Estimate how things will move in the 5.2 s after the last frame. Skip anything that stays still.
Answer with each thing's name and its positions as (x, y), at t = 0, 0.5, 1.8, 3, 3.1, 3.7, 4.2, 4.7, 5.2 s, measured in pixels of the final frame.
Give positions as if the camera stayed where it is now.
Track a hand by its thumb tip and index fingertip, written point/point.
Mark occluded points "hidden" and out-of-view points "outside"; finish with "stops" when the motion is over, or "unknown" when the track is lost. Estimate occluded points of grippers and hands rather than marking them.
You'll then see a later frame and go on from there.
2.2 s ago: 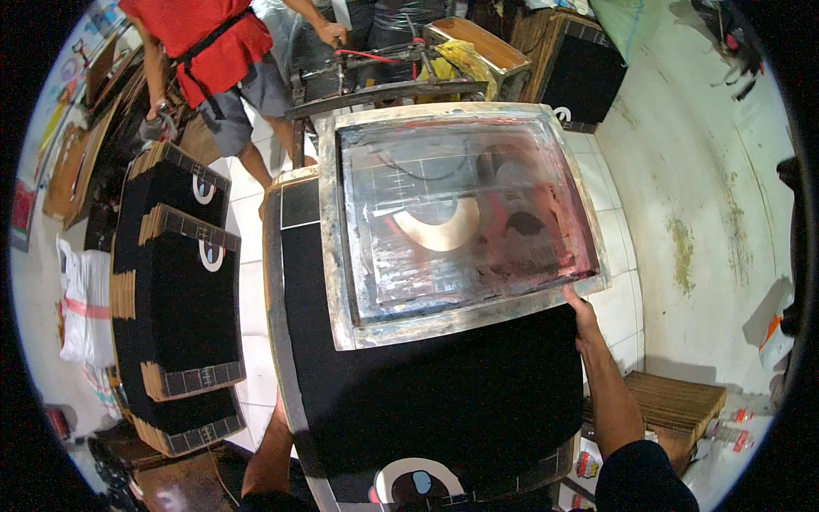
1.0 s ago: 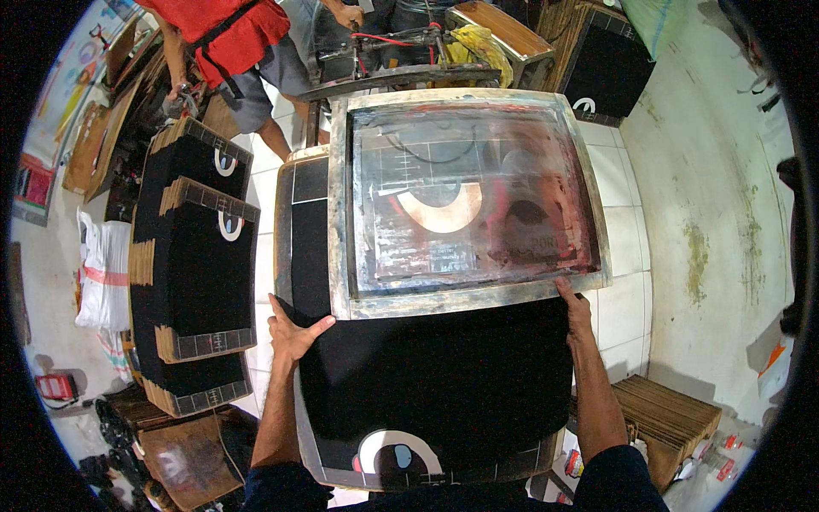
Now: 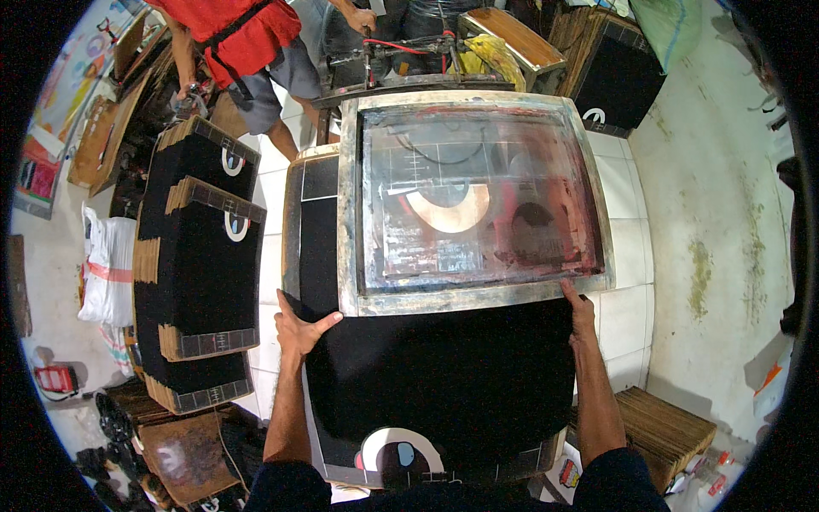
screen printing frame: (473, 198) (473, 200) (473, 202) (478, 204) (474, 203) (473, 210) stops
dark metal screw clamp: hidden hidden hidden hidden hidden (447, 175) (447, 175) (499, 120) (485, 74)
left hand: (339, 318)/(275, 292) (341, 323)/(277, 295) (359, 304)/(350, 278) (428, 262)/(397, 258) (427, 263)/(398, 259) (416, 270)/(390, 267) (420, 272)/(394, 267) (422, 283)/(395, 272) (411, 296)/(392, 315)
right hand: (565, 281)/(563, 282) (568, 283)/(568, 282) (527, 286)/(535, 263) (579, 308)/(579, 287) (578, 316)/(577, 294) (600, 328)/(587, 311) (511, 215)/(490, 193) (486, 109)/(472, 121) (491, 84)/(466, 73)

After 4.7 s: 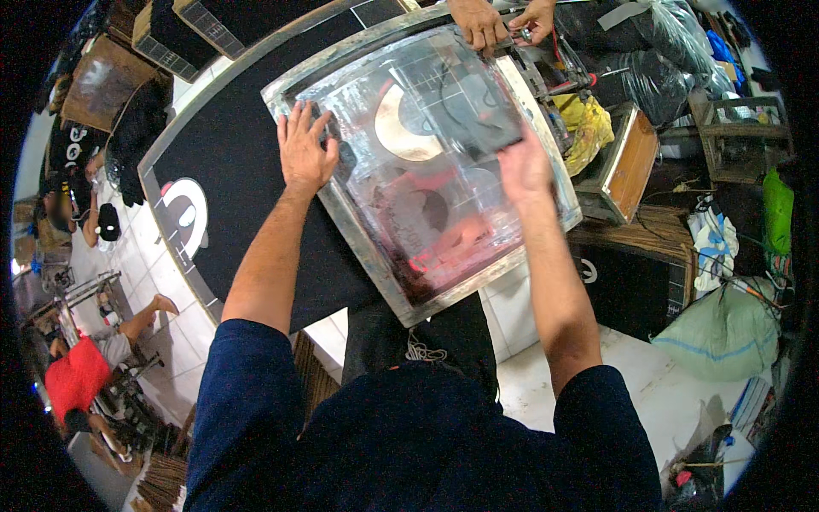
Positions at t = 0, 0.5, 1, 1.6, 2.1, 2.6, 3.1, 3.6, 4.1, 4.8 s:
dark metal screw clamp: (508, 132) (563, 115) (548, 126) (546, 134) (535, 134) (591, 296) (616, 433) (592, 473) (569, 455) (592, 270)
left hand: (328, 139)/(326, 111) (311, 135)/(287, 129) (330, 162)/(278, 131) unknown
right hand: (520, 121)/(502, 113) (561, 129)/(561, 101) (548, 139)/(528, 105) (549, 131)/(547, 100) (547, 126)/(543, 122) (595, 257)/(580, 255) (618, 408)/(618, 424) (597, 448)/(598, 458) (569, 442)/(568, 442) (576, 270)/(562, 271)

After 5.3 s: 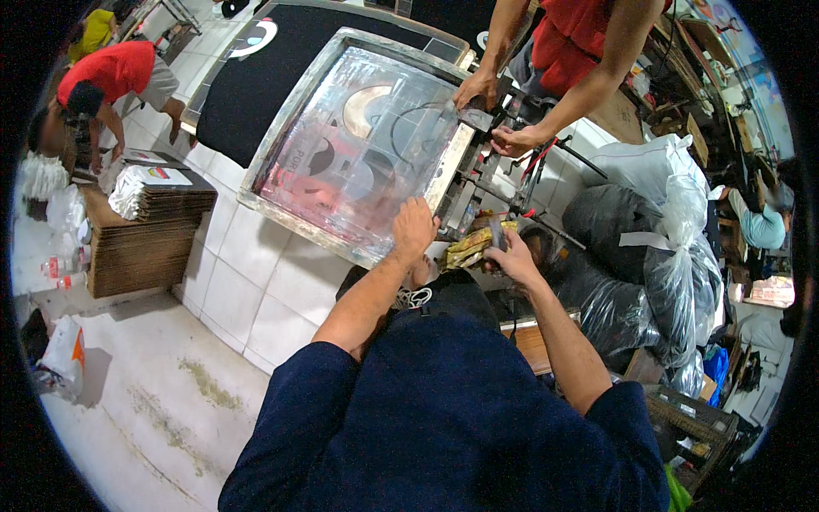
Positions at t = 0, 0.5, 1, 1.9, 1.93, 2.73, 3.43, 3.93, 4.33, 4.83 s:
dark metal screw clamp: (498, 236) (432, 196) (435, 208) (437, 212) (437, 211) (437, 206) (438, 207) (437, 206) (438, 206) (443, 211)
left hand: (437, 220)/(421, 207) (433, 224)/(415, 204) (430, 224)/(412, 202) (432, 230)/(412, 196) (432, 228)/(412, 195) (432, 225)/(412, 192) (433, 225)/(410, 190) (432, 224)/(410, 189) (433, 225)/(411, 191) (332, 174)/(305, 154)
right hand: (485, 250)/(492, 235) (435, 216)/(441, 182) (457, 212)/(462, 208) (457, 215)/(453, 219) (457, 212)/(454, 218) (461, 203)/(457, 213) (457, 207)/(453, 215) (457, 200)/(456, 214) (461, 201)/(459, 215) (467, 206)/(466, 222)

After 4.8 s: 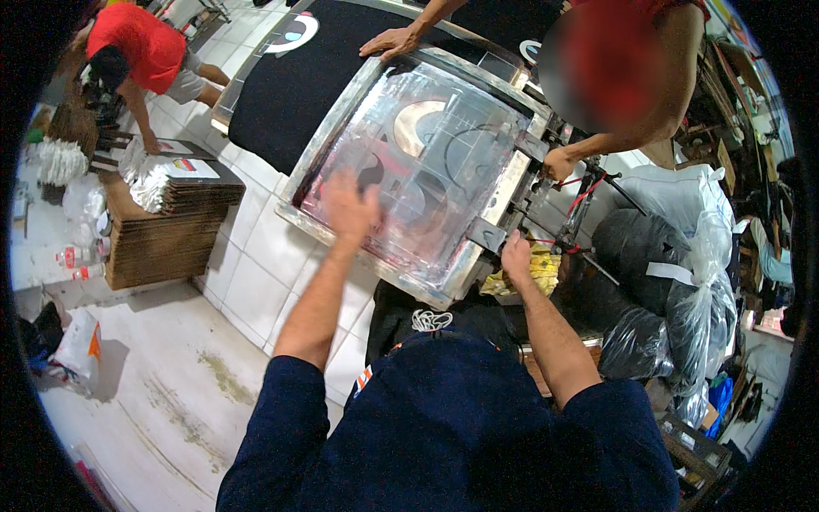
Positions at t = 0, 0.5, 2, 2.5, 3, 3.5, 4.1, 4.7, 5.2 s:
silver metal screw clamp: (532, 146) (532, 146) (532, 146) (532, 146) (534, 156) (530, 163) (532, 171) (527, 163) (525, 164)
left hand: (379, 191)/(351, 167) (329, 153)/(311, 133) (357, 121)/(344, 94) (365, 129)/(344, 95) unknown
right hand: (510, 231)/(506, 245) (521, 239)/(512, 252) (535, 219)/(540, 231) (585, 143)/(602, 134) (557, 161)/(555, 173) (555, 162)/(547, 182) (557, 171)/(548, 190) (532, 228)/(533, 233) (549, 160)/(542, 179)

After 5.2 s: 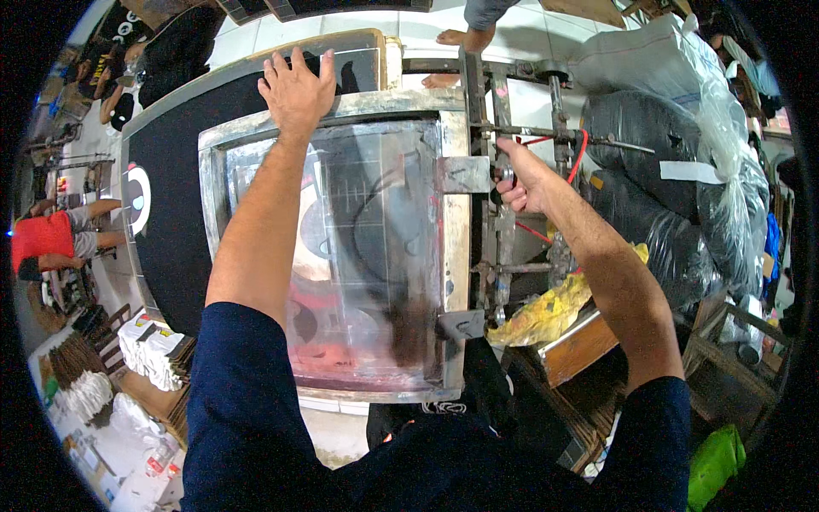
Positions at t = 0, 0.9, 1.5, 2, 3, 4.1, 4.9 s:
right hand: (495, 144)/(498, 177) (497, 176)/(500, 166) (497, 155)/(498, 173) (495, 154)/(501, 182) (503, 151)/(503, 177) (495, 158)/(498, 164) (495, 298)/(500, 299)

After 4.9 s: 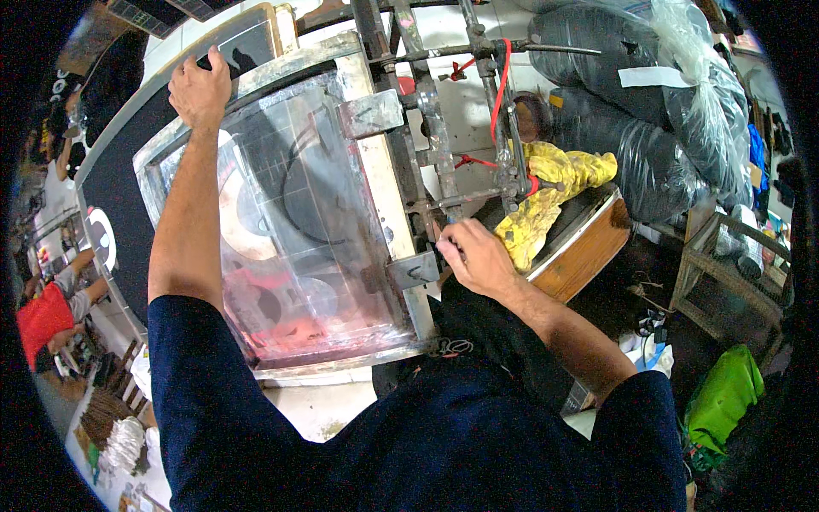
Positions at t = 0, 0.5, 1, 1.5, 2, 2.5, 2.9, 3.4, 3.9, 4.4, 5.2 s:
dark metal screw clamp: (415, 269) (416, 270) (416, 271) (415, 271) (415, 271) (415, 271) (415, 271) (437, 255) (425, 237) (412, 279) (412, 279)
left hand: (216, 49)/(191, 57) (217, 48)/(192, 55) (216, 49)/(192, 57) (214, 52)/(194, 61) (218, 50)/(197, 58) (223, 47)/(204, 53) (172, 173)/(156, 162) (210, 258)/(178, 247) (200, 304)/(174, 303) (338, 396)/(341, 394) (241, 393)/(239, 387)
right hand: (446, 237)/(453, 236) (441, 230)/(452, 248) (446, 232)/(453, 250) (451, 164)/(461, 180) (415, 80)/(425, 107) (439, 93)/(439, 97) (464, 250)/(462, 240) (465, 216)/(472, 240) (457, 210)/(455, 221) (436, 296)/(432, 288) unknown

